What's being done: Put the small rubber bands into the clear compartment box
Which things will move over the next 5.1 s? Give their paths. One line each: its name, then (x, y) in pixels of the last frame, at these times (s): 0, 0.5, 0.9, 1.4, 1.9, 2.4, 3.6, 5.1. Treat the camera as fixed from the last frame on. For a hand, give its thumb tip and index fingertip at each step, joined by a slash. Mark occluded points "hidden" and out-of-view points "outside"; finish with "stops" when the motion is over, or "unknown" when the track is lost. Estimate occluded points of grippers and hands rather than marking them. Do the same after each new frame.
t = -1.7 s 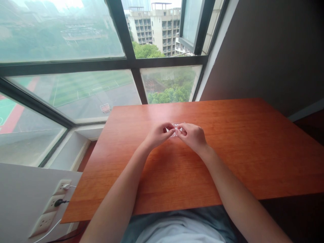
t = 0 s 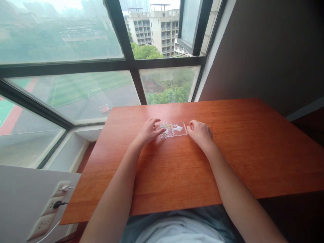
clear plastic lid: (179, 130) (179, 130) (180, 131) (181, 126) (174, 128) stops
left hand: (166, 130)/(162, 121) (166, 138)/(166, 121) (165, 136)/(166, 119) (169, 140)/(169, 123) (171, 139)/(169, 122) (171, 139)/(170, 123) (172, 140)/(170, 120) (174, 139)/(171, 126)
right hand: (189, 127)/(190, 126) (187, 131)/(188, 132) (188, 131)/(189, 132) (187, 126)/(186, 122) (174, 134)/(173, 130) (173, 135)/(177, 130) (179, 129)/(179, 126) (179, 129)/(178, 127)

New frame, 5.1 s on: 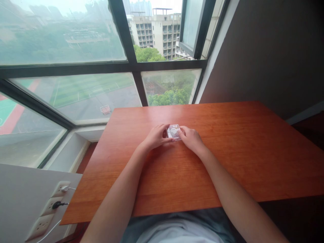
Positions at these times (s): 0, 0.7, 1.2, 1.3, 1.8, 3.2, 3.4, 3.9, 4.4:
clear plastic compartment box: (173, 133) (174, 133) (174, 133) (174, 133) (174, 133) (201, 121) stops
clear plastic lid: (174, 131) (174, 131) (174, 130) (174, 131) (174, 130) (201, 119) stops
left hand: (175, 141)/(172, 128) (174, 142)/(172, 128) (173, 141)/(173, 127) (174, 142)/(173, 127) (174, 140)/(173, 126) (169, 131)/(171, 128) (169, 132)/(171, 128) (173, 141)/(181, 136) (173, 141)/(181, 136)
right hand: (179, 130)/(179, 129) (180, 130)/(179, 128) (180, 131)/(180, 127) (180, 131)/(180, 127) (180, 132)/(179, 126) (198, 125)/(206, 122) (197, 123)/(206, 119) (169, 138)/(170, 143) (170, 138)/(171, 142)

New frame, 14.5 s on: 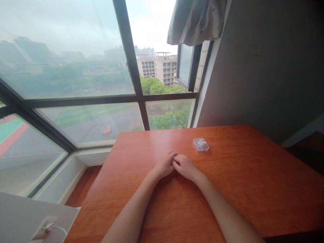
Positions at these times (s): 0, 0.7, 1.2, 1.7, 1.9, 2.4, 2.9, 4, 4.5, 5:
clear plastic compartment box: (201, 145) (201, 145) (201, 145) (201, 145) (201, 145) (201, 145) (201, 145) (200, 145) (191, 146) (175, 153)
clear plastic lid: (201, 143) (201, 143) (201, 143) (201, 143) (201, 143) (201, 143) (201, 143) (200, 142) (191, 144) (176, 151)
left hand: (174, 165)/(181, 158) (174, 165)/(181, 158) (174, 165)/(181, 158) (174, 165)/(180, 158) (174, 165)/(180, 158) (174, 165)/(180, 158) (174, 165)/(181, 158) (178, 164)/(181, 159) (178, 162)/(178, 151) (174, 161)/(172, 145)
right hand: (174, 162)/(172, 165) (174, 162)/(172, 166) (174, 162)/(172, 165) (174, 162)/(173, 166) (174, 162)/(173, 166) (173, 162)/(173, 166) (173, 162)/(172, 166) (198, 145)/(199, 145) (190, 151)/(195, 150) (175, 159)/(181, 157)

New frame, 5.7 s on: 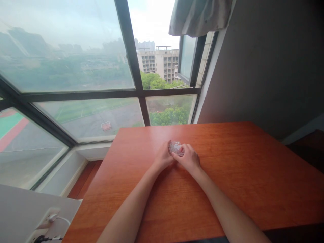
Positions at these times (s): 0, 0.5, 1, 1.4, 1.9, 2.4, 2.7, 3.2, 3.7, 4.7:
clear plastic compartment box: (176, 148) (176, 149) (173, 148) (174, 149) (173, 150) (148, 145) (146, 149) (142, 144) (149, 139) (152, 140)
clear plastic lid: (176, 146) (177, 147) (176, 146) (177, 148) (177, 147) (182, 143) (180, 143) (180, 144) (179, 148) (167, 147)
bunch of small rubber bands: hidden hidden hidden hidden (174, 150) (148, 145) (147, 150) (149, 155) stops
left hand: (174, 156)/(172, 141) (174, 156)/(172, 141) (178, 156)/(173, 141) (180, 159)/(178, 144) (180, 160)/(177, 144) (152, 155)/(151, 139) (144, 158)/(150, 143) (145, 152)/(145, 137) (155, 143)/(147, 134) (150, 146)/(149, 147)
right hand: (174, 154)/(181, 152) (175, 153)/(181, 153) (175, 152)/(177, 144) (175, 151)/(177, 142) (178, 149)/(178, 142) (182, 145)/(180, 139) (181, 145)/(179, 139) (180, 146)/(179, 141) (181, 146)/(177, 145) (176, 154)/(172, 152)

